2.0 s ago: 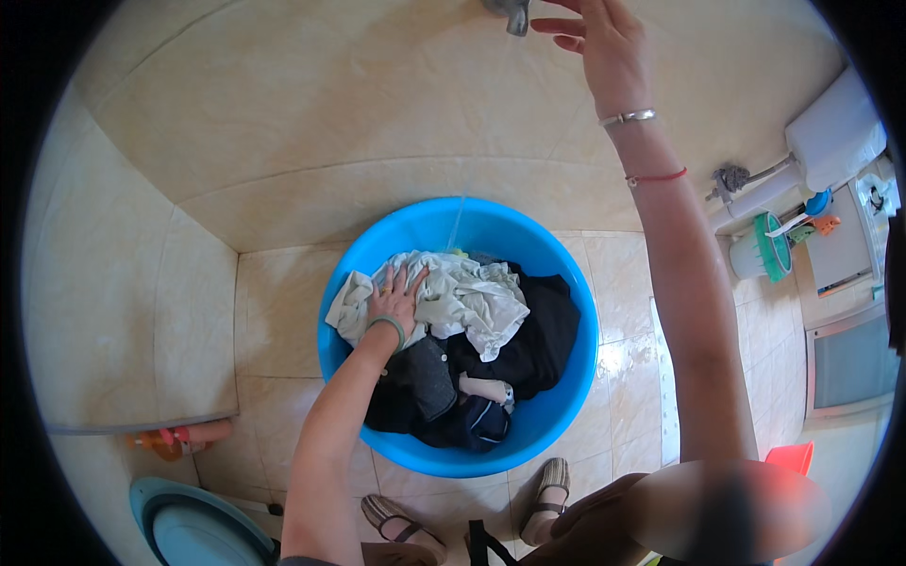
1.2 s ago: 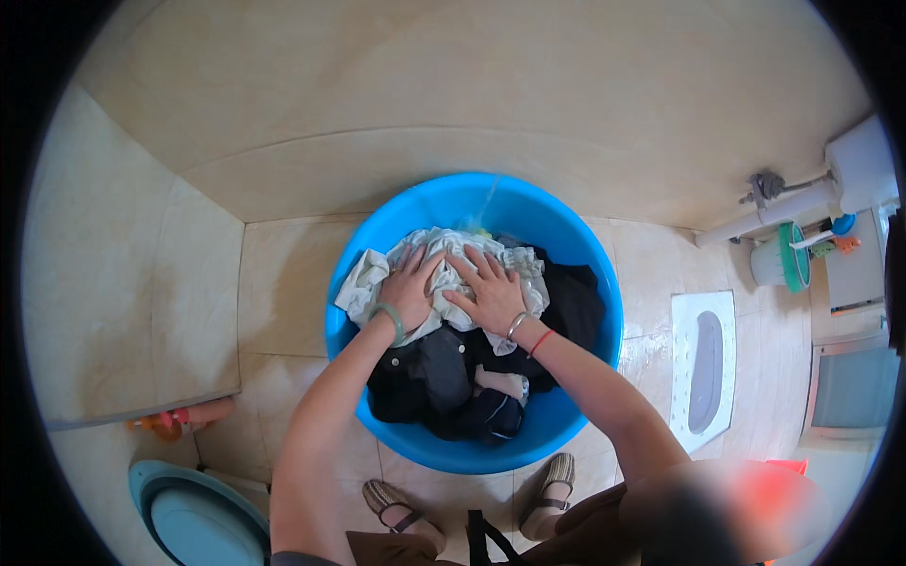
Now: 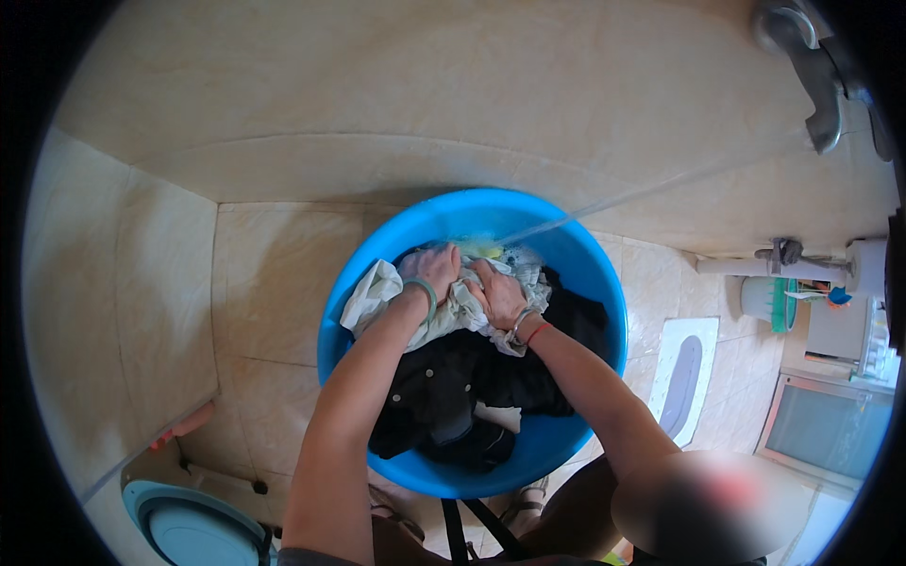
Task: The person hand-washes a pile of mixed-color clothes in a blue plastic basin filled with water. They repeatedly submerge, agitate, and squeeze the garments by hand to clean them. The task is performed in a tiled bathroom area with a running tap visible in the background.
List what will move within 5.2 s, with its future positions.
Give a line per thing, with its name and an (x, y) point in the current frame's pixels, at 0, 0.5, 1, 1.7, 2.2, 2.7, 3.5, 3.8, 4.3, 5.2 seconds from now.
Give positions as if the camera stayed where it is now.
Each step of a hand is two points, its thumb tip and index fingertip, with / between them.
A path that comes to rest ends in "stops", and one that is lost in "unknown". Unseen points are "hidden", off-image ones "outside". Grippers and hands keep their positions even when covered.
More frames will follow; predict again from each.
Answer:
off-white clothes bundle: (453, 303) (451, 297) (442, 300) (449, 293) (457, 288) (454, 287) (475, 335) (491, 359) (464, 391) (458, 399)
left hand: (456, 252)/(448, 257) (458, 244)/(447, 249) (446, 326)/(457, 284) (462, 313)/(433, 254) (467, 286)/(442, 252) (455, 273)/(442, 242) (430, 307)/(436, 272) (447, 330)/(441, 306) (451, 486)/(463, 460) (470, 386)/(465, 369)
right hand: (465, 284)/(472, 270) (464, 271)/(471, 259) (468, 296)/(468, 263) (458, 253)/(484, 252) (465, 253)/(472, 250) (473, 233)/(480, 239) (494, 336)/(519, 319) (518, 367)/(552, 351) (504, 464)/(509, 459) (470, 405)/(481, 376)

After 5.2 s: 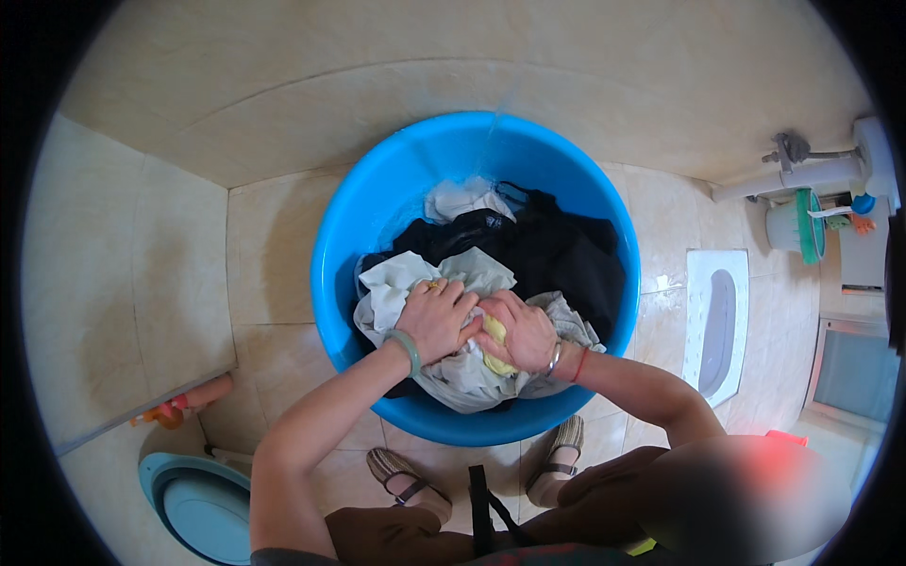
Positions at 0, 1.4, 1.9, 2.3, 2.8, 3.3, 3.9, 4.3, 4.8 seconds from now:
off-white clothes bundle: (460, 333) (456, 400) stops
black clothes bundle: (538, 255) (517, 258) (502, 255) (512, 252) (492, 285) (477, 274) (465, 273) (462, 268) (463, 279)
pale pink bra: (464, 200) (464, 200) (464, 200) (464, 200) (464, 200) (495, 239) (490, 222) (487, 213) (485, 203)
light blue garment: hidden hidden hidden hidden (373, 258) (373, 258) (373, 258) (373, 258) (364, 228)
left hand: (475, 321)/(468, 303) (445, 239)/(399, 218) (442, 241)/(423, 232) (467, 221)/(450, 202) (467, 363)/(457, 343) (460, 298)/(461, 249) (452, 244)/(455, 226) (455, 226)/(452, 213) (398, 246)/(408, 193)
right hand: (474, 339)/(482, 307) (483, 228)/(510, 201) (472, 241)/(499, 234) (524, 220)/(540, 215) (542, 329)/(563, 320) (483, 291)/(477, 242) (496, 256)/(469, 222) (470, 221)/(477, 219) (475, 200)/(491, 177)

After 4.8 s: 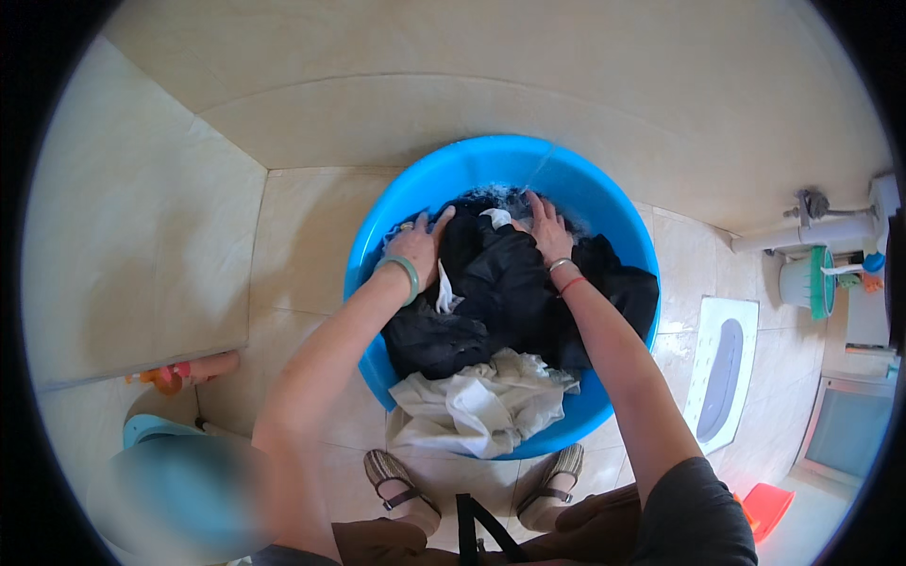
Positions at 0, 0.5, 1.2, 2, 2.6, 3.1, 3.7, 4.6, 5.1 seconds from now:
black clothes bundle: (498, 294) (520, 336) (520, 336) (516, 331) (515, 342) (532, 361) (512, 325) stops
pale pink bra: (518, 226) (550, 304) (547, 438) (554, 434) stops
light blue garment: (401, 233) (437, 227) (482, 210) (457, 221) (457, 221) (457, 221) (466, 209) (452, 233) (452, 221)
white polka-dot garment: hidden (466, 254) (466, 254) (503, 265) (499, 270) (618, 248) (493, 265) (500, 257) (488, 235)
left hand: (431, 256)/(448, 205) (413, 250)/(435, 216) (479, 184)/(489, 171) (492, 321)/(478, 317) (499, 373)/(474, 370) (476, 318)/(463, 319) (477, 238)/(484, 205) (493, 231)/(488, 224) (470, 254)/(440, 216)
right hand: (510, 222)/(528, 202) (547, 293)/(557, 285) (533, 425)/(535, 408) (492, 268)/(498, 243) (499, 266)/(508, 242) (674, 251)/(688, 182) (482, 267)/(489, 214) (504, 252)/(498, 239) (502, 213)/(516, 201)

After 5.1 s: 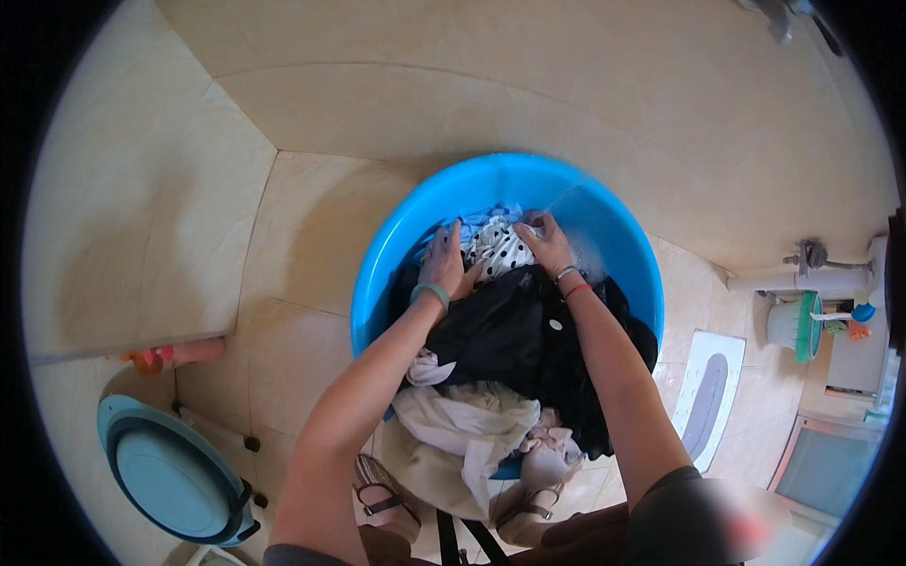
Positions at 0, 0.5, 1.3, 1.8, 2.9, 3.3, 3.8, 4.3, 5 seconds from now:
light blue garment: (464, 229) (478, 227) (515, 192) (490, 247) (452, 260) (450, 261) (467, 241) (499, 243) (458, 244)
white polka-dot garment: (497, 248) (504, 263) (554, 257) (567, 258) (549, 253) (549, 253) (528, 250) (569, 250) (526, 237)
left hand: (478, 265)/(452, 222) (454, 239)/(439, 218) (487, 179)/(485, 153) (487, 245)/(485, 229) (499, 268)/(498, 247) (495, 254)/(498, 243) (494, 235)/(473, 215) (517, 191)/(518, 195) (499, 267)/(505, 230)
right hand: (515, 228)/(529, 217) (538, 276)/(537, 262) (583, 263)/(572, 257) (476, 362)/(478, 330) (502, 262)/(508, 246) (511, 242)/(516, 242) (529, 244)/(551, 227) (612, 220)/(597, 219) (506, 253)/(519, 218)

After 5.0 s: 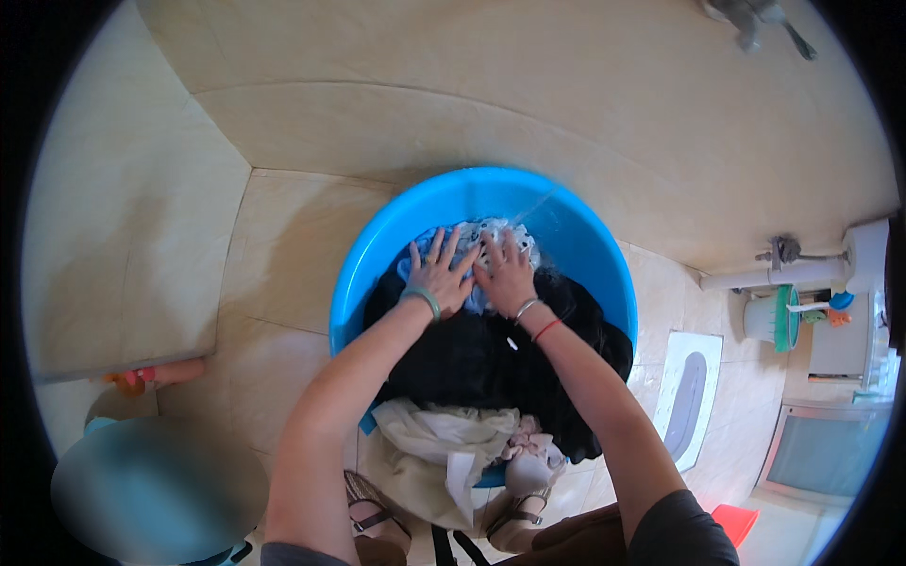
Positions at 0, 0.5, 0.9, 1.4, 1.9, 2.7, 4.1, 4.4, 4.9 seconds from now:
off-white clothes bundle: (439, 453) (439, 453) (439, 453) (439, 453) (439, 453) (454, 432) (439, 424) stops
black clothes bundle: (493, 362) (493, 362) (493, 362) (493, 362) (493, 362) (507, 345) (508, 360) (491, 356) (499, 359)
light blue garment: (432, 258) (426, 275) (436, 270) (435, 257) stops
white polka-dot garment: (498, 249) (495, 266) (504, 275) (492, 263) (496, 251) (496, 251) (496, 251) (505, 254) (499, 258)
left hand: (473, 279)/(477, 243) (472, 285)/(475, 262) (474, 264)/(479, 245) (454, 317)/(465, 301) (506, 447)/(521, 365) (419, 420)/(482, 392) (484, 336)/(485, 285) (459, 307)/(452, 278) (471, 313)/(462, 266)
right hand: (479, 265)/(491, 230) (481, 276)/(482, 243) (499, 259)/(498, 241) (482, 265)/(496, 224) (545, 362)/(539, 311) (522, 412)/(521, 357) (523, 316)/(518, 293) (476, 286)/(475, 246) (483, 272)/(484, 246)

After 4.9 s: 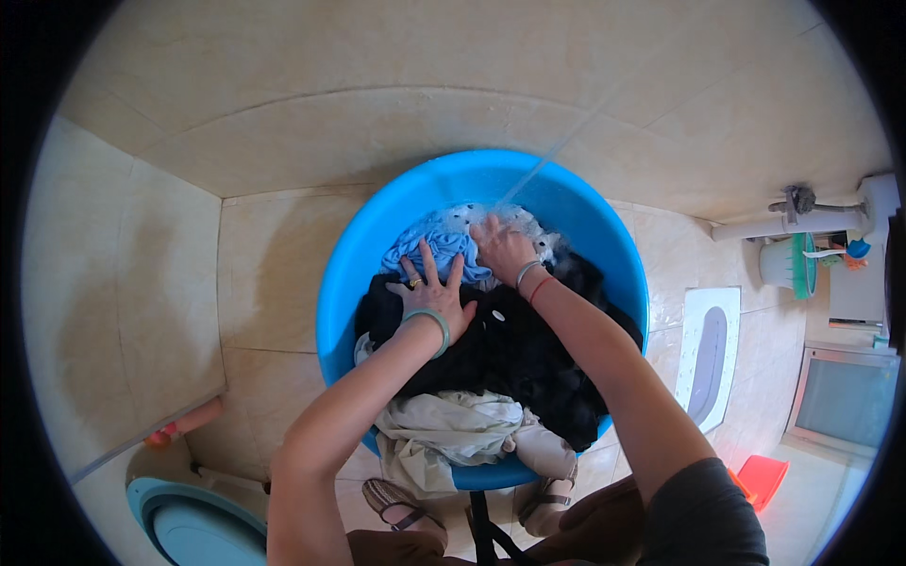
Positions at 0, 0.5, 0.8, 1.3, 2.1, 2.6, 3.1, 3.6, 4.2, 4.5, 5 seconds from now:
off-white clothes bundle: (444, 434) (444, 434) (444, 434) (444, 434) (444, 434) (444, 434) (444, 434) (444, 434) (444, 434) (461, 438) (476, 480)
pale pink bra: (544, 447) (544, 447) (544, 447) (544, 447) (544, 447) (544, 447) (544, 447) (544, 447) (544, 447) (544, 447) (558, 466)
white polka-dot garment: (495, 238) (499, 235) (499, 254) (510, 244) (502, 248) (504, 245) (497, 237) (505, 242) (503, 244) (519, 270) (519, 270)
left hand: (472, 306)/(455, 256) (464, 298)/(459, 275) (463, 300)/(457, 291) (473, 312)/(456, 309) (452, 305)/(434, 282) (453, 293)/(451, 248) (447, 289)/(444, 238) (432, 288)/(427, 252) (459, 317)/(445, 282) (451, 429)/(476, 397) (410, 457)/(427, 424)
right hand: (481, 256)/(478, 229) (516, 234)/(519, 207) (465, 265)/(466, 231) (438, 238)/(453, 215) (468, 297)/(453, 290) (489, 289)/(481, 253) (483, 243)/(481, 216) (524, 263)/(533, 225) (503, 284)/(498, 261) (520, 368)/(511, 355) (530, 479)/(504, 395)

